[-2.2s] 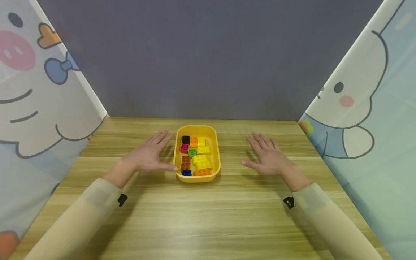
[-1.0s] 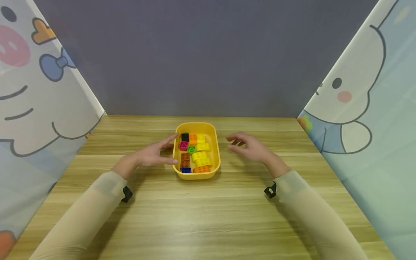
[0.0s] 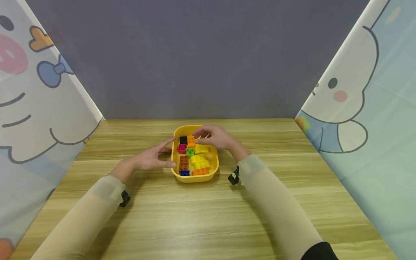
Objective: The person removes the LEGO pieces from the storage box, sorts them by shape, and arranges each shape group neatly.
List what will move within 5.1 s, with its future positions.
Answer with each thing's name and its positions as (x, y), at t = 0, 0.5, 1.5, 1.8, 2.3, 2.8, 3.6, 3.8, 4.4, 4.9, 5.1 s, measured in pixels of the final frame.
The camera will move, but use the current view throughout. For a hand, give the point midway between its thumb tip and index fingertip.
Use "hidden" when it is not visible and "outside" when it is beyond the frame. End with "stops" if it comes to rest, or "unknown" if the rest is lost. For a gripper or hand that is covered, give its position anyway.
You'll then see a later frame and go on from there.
lime green square brick: (190, 152) (190, 152) (190, 152) (190, 152) (190, 147) (192, 144) (198, 143) (200, 143) (212, 141) (225, 141) (227, 140)
right hand: (193, 139) (186, 147) (186, 155) (186, 154) (186, 149) (189, 146) (197, 146) (199, 146) (212, 144) (224, 144) (227, 142)

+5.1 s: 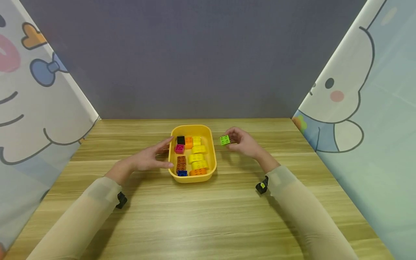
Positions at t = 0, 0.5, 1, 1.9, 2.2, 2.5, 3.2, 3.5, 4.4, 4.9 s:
lime green square brick: (225, 140) (228, 136) stops
right hand: (225, 142) (229, 137) (229, 132) (227, 134) (226, 135) (226, 135) (226, 134) (229, 133) (226, 135) (210, 139)

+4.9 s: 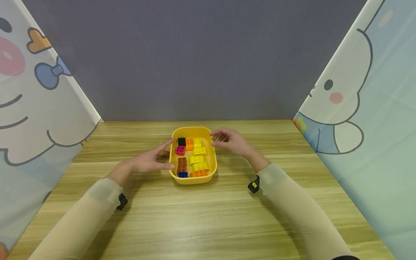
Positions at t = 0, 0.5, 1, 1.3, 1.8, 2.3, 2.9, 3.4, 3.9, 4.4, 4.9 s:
brown square brick: (183, 161) (183, 161) (183, 161) (183, 161) (183, 161) (183, 161) (184, 161) (183, 155) (183, 147) (195, 141) (208, 137)
right hand: (211, 141) (187, 147) (180, 155) (180, 161) (180, 166) (181, 164) (181, 163) (180, 157) (182, 149) (193, 142) (208, 136)

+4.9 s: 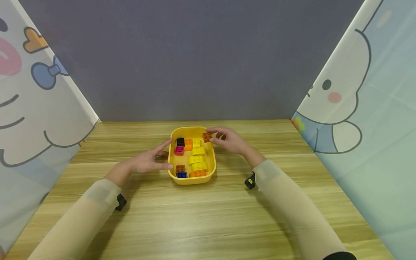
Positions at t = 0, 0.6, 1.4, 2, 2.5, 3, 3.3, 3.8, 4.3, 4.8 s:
brown square brick: (207, 136) (229, 135) (237, 136) stops
right hand: (207, 136) (230, 134) (240, 134) (239, 134) (238, 134) (237, 135) (237, 135) (240, 134) (237, 138) (226, 142)

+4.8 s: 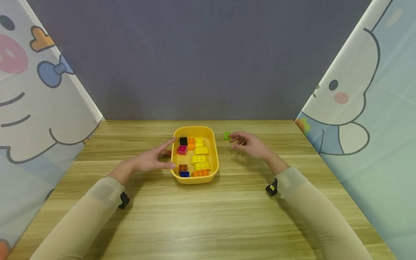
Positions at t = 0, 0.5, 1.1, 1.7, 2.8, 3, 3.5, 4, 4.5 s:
brown square brick: (183, 168) (183, 168) (183, 168) (183, 168) (186, 169) (186, 165) (192, 152) (216, 142) (242, 137)
right hand: (230, 142) (210, 144) (183, 159) (181, 171) (183, 172) (182, 168) (189, 155) (214, 144) (243, 138)

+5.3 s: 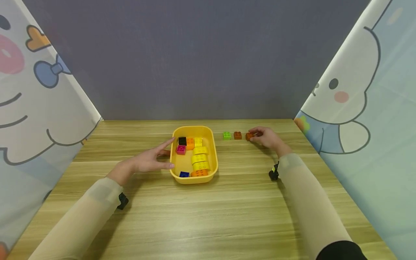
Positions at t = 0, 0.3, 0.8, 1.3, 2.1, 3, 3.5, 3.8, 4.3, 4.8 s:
blue square brick: (185, 174) (185, 174) (185, 174) (185, 174) (185, 174) (185, 174) (185, 174) (185, 174) (184, 170) (191, 154)
right hand: (251, 135) (250, 135) (249, 134) (252, 134) (235, 144) (187, 165) (181, 178) (182, 178) (181, 172) (188, 157)

